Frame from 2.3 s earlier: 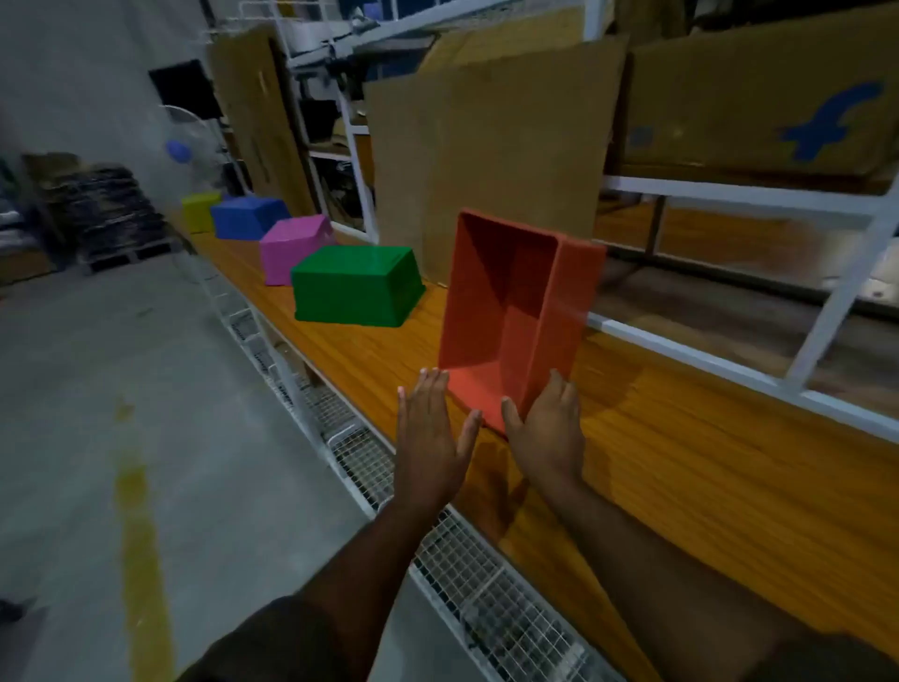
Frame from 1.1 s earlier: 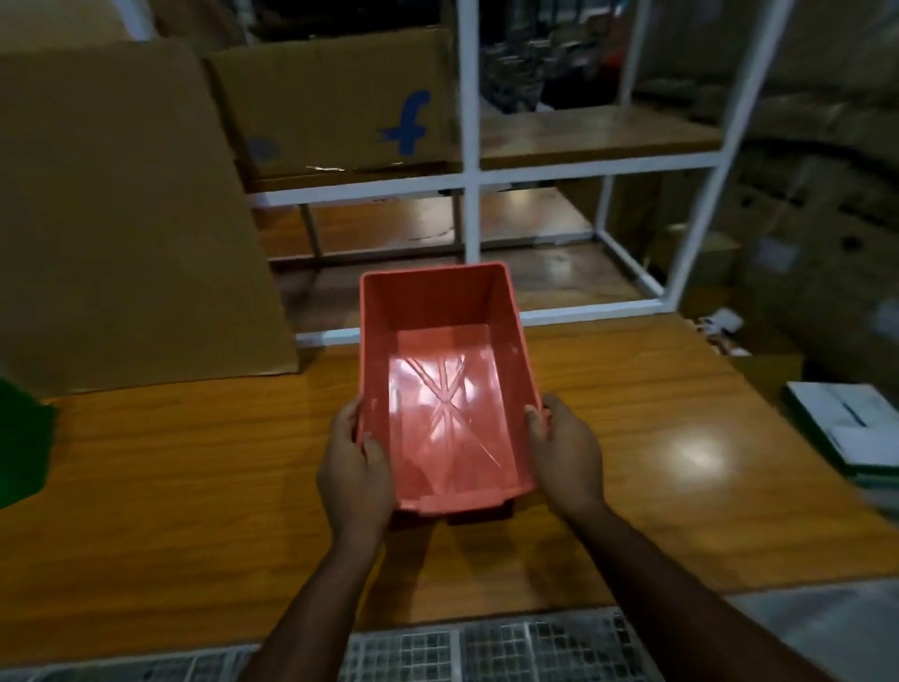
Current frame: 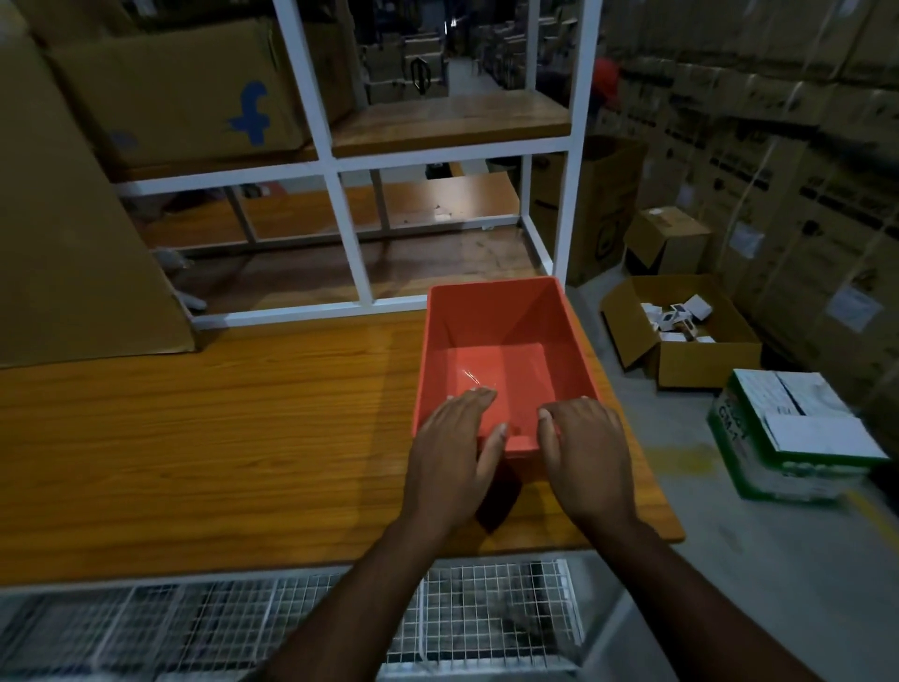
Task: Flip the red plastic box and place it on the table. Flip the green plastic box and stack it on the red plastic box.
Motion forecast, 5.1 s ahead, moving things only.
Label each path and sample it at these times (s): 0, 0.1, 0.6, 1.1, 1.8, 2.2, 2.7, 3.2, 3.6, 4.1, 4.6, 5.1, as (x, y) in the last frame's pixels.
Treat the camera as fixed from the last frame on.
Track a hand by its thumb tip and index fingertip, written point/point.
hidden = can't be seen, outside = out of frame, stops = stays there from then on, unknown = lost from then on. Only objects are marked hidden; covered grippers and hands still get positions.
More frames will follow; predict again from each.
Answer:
red plastic box: (503, 368) (504, 368) (525, 379) stops
left hand: (503, 422)/(493, 391) (498, 423)/(489, 389) (325, 450)/(316, 418) outside outside outside outside outside outside outside outside outside
right hand: (549, 412)/(541, 425) (546, 408)/(538, 414) (344, 442)/(348, 423) outside outside outside outside outside outside outside outside outside

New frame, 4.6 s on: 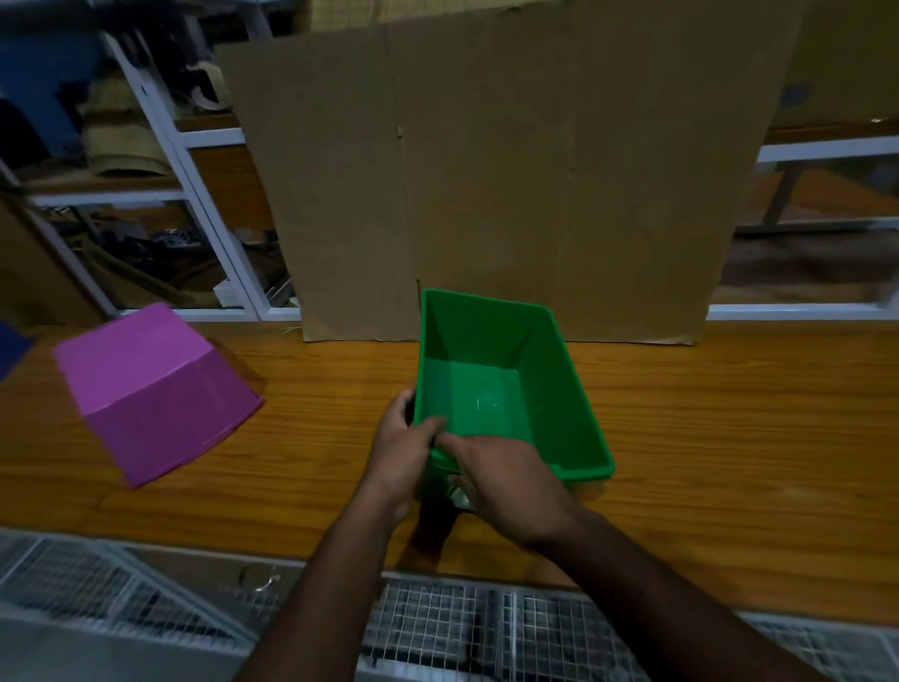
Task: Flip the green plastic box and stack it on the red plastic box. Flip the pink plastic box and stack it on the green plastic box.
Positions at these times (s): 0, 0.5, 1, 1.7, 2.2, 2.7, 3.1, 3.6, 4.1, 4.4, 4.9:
green plastic box: (503, 389) (553, 398) (766, 416) outside outside outside outside outside outside outside hidden
left hand: (439, 414)/(435, 388) (490, 459)/(486, 407) (674, 446)/(661, 385) outside outside outside outside outside outside outside outside
right hand: (450, 475)/(427, 429) (644, 450)/(672, 401) outside outside outside outside outside outside outside outside outside

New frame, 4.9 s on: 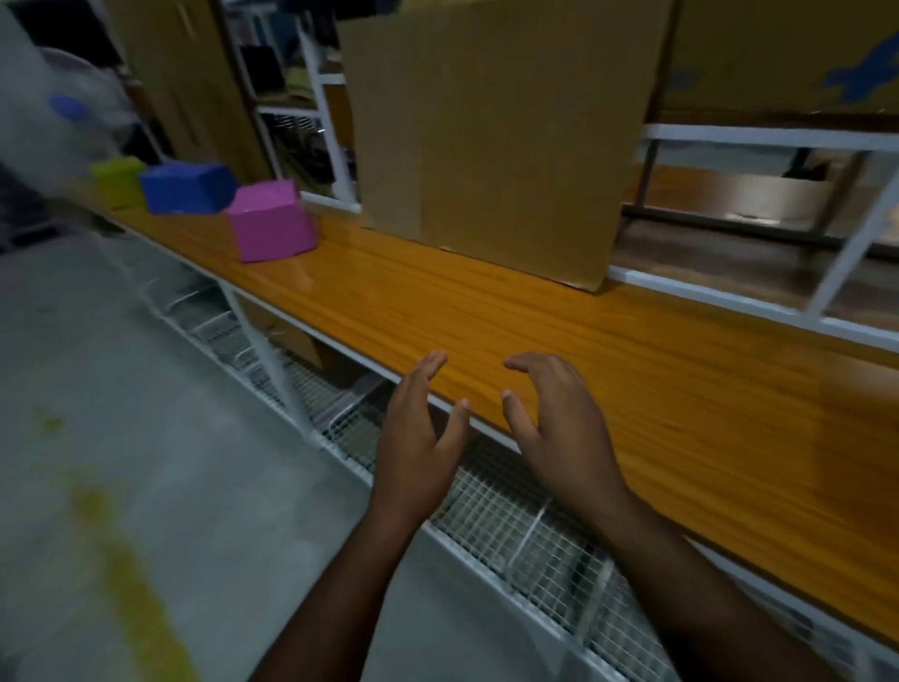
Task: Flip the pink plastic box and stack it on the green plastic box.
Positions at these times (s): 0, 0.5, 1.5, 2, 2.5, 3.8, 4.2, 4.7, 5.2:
pink plastic box: (271, 221) (271, 221) (271, 221) (276, 223) (275, 214) (332, 218) (401, 267) (524, 320) (864, 277)
left hand: (468, 397)/(447, 348) (300, 325)/(279, 296) (229, 216)/(219, 203) (232, 199)/(221, 197) (230, 215)/(237, 214) (288, 227)/(308, 206) (344, 268)/(370, 241) (465, 305)/(496, 272) (744, 281)/(783, 235)
right hand: (504, 389)/(505, 360) (340, 319)/(341, 300) (261, 209)/(272, 200) (275, 195)/(301, 200) (269, 183)/(276, 178) (285, 223)/(311, 221) (391, 304)/(416, 291) (536, 394)/(583, 391) outside

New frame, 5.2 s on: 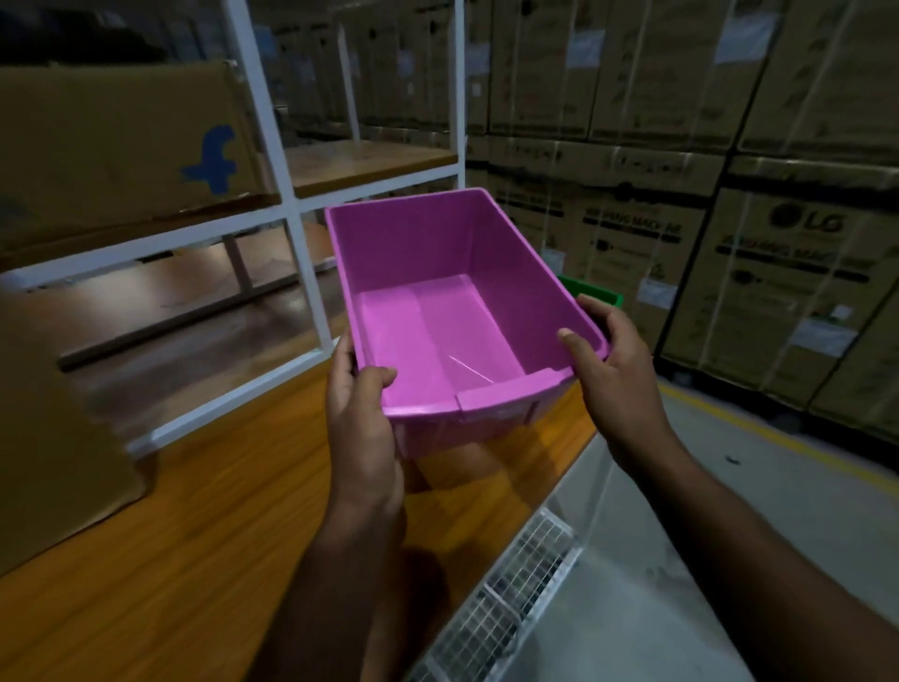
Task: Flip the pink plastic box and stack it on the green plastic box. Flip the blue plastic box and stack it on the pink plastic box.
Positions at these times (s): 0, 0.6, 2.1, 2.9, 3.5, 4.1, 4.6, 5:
pink plastic box: (457, 316) (531, 234) (533, 288) stops
left hand: (390, 373)/(371, 319) (530, 255)/(506, 225) (559, 343)/(523, 318) outside unknown
right hand: (566, 325)/(577, 295) (623, 215)/(622, 205) (575, 322)/(557, 314) outside unknown

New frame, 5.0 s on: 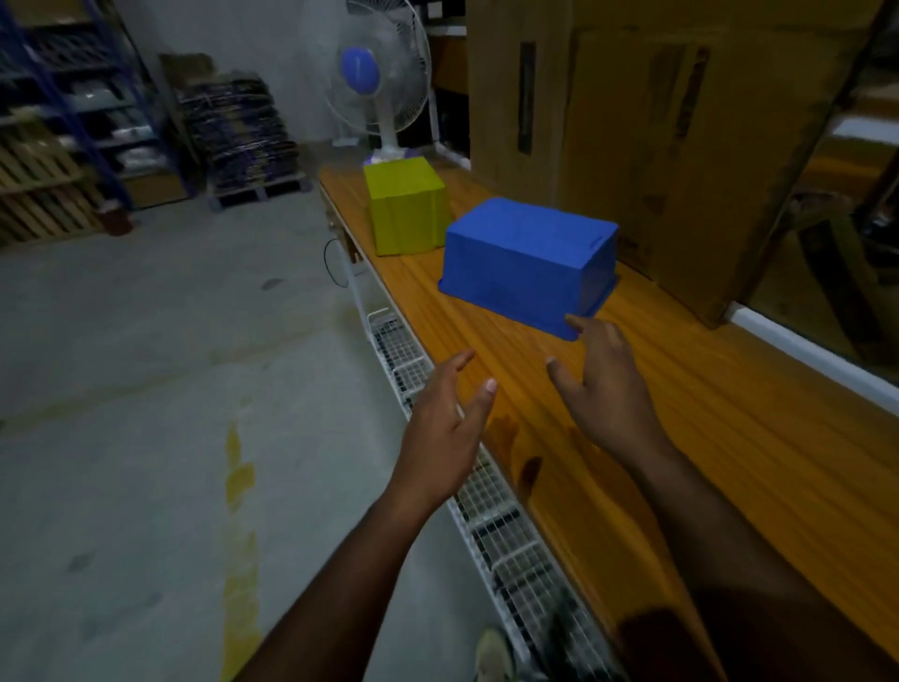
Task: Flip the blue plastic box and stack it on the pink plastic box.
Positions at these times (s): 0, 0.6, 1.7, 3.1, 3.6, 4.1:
blue plastic box: (530, 264) (524, 252) (560, 210) (685, 453) hidden hidden
left hand: (492, 378)/(475, 341) (496, 258)/(487, 251) (486, 199)/(506, 186) (584, 388)/(637, 342) outside unknown
right hand: (551, 357)/(570, 315) (528, 272)/(543, 246) (634, 191)/(617, 215) (739, 617)/(839, 624) unknown

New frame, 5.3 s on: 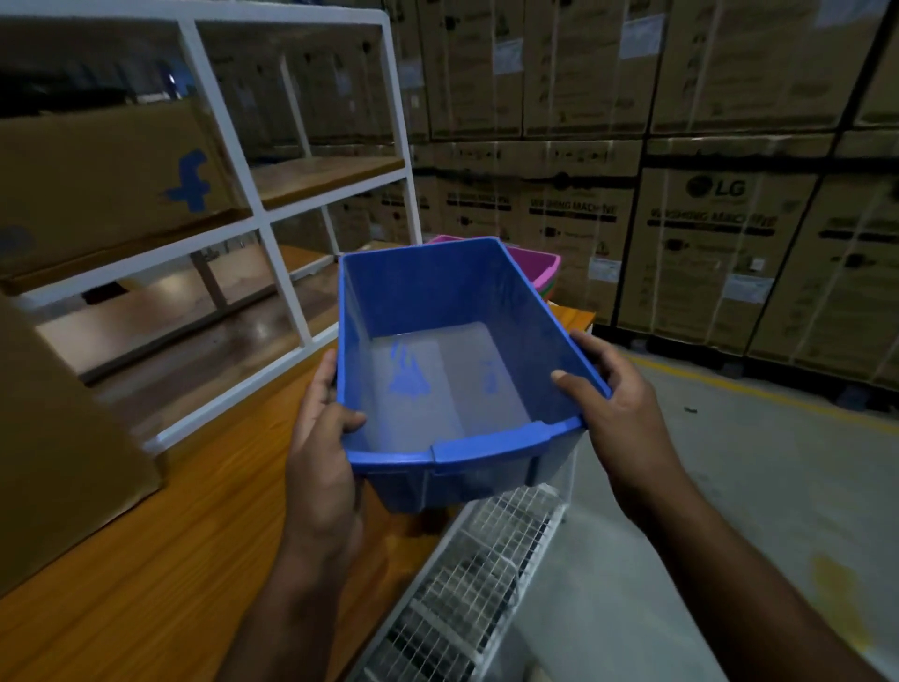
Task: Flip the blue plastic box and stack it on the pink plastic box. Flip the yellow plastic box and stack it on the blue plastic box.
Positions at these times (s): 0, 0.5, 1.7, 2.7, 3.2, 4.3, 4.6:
blue plastic box: (457, 370) (497, 211) (528, 224) (533, 232) hidden hidden hidden
left hand: (357, 410)/(344, 344) (438, 251)/(416, 212) (497, 260)/(466, 242) (505, 310)/(465, 304) (463, 537)/(388, 569) unknown
right hand: (560, 366)/(574, 324) (557, 210)/(556, 189) (540, 239)/(525, 222) (519, 298)/(494, 286) (452, 495)/(389, 447) unknown

